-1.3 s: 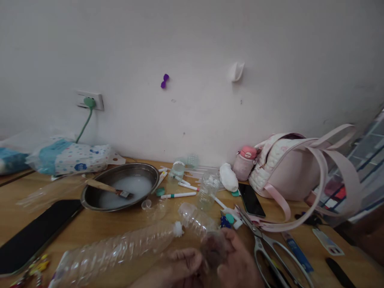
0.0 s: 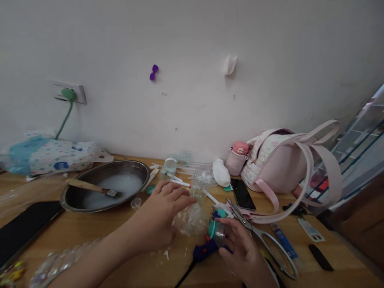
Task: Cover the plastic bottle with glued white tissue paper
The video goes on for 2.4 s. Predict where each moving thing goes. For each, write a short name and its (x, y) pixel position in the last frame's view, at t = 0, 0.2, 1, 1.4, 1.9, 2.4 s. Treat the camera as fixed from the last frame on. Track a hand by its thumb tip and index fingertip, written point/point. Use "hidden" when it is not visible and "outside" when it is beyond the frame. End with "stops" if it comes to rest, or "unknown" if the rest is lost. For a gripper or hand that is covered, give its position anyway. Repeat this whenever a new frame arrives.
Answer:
clear plastic bottle with green neck ring: (195, 221) (191, 225) (191, 208) (187, 208) (178, 225) (137, 196)
left hand: (167, 224)/(198, 204) (164, 230)/(195, 208) (178, 218)/(183, 181) (177, 206)/(175, 182) (177, 196)/(177, 185) (145, 159)/(154, 166)
right hand: (219, 248)/(222, 224) (216, 254)/(221, 228) (226, 229)/(223, 223) (219, 232)/(216, 228) (227, 228)/(227, 221) (163, 237)/(158, 220)

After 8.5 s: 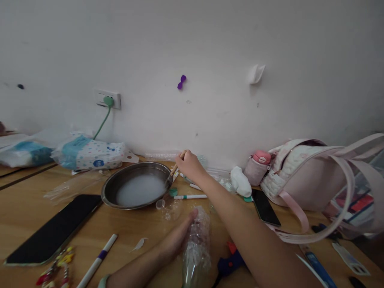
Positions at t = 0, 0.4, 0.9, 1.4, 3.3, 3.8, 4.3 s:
wooden-handled glue brush: (173, 172) (184, 170) (184, 173) (241, 184) hidden (239, 255) (238, 207)
right hand: (175, 155)/(178, 159) (186, 154)/(188, 158) (188, 157)/(190, 162) (247, 183)/(249, 185) unknown

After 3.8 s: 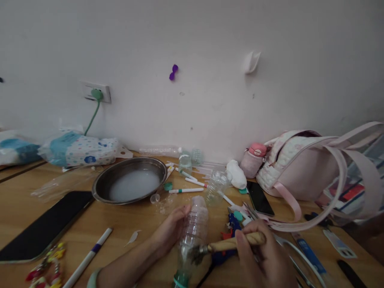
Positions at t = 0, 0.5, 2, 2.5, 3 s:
clear plastic bottle with green neck ring: (192, 238) (192, 239) (193, 241) (196, 248) (192, 242)
wooden-handled glue brush: (227, 245) (227, 198) hidden (165, 172) (162, 179)
right hand: (241, 231)/(244, 244) (237, 187)/(240, 197) unknown

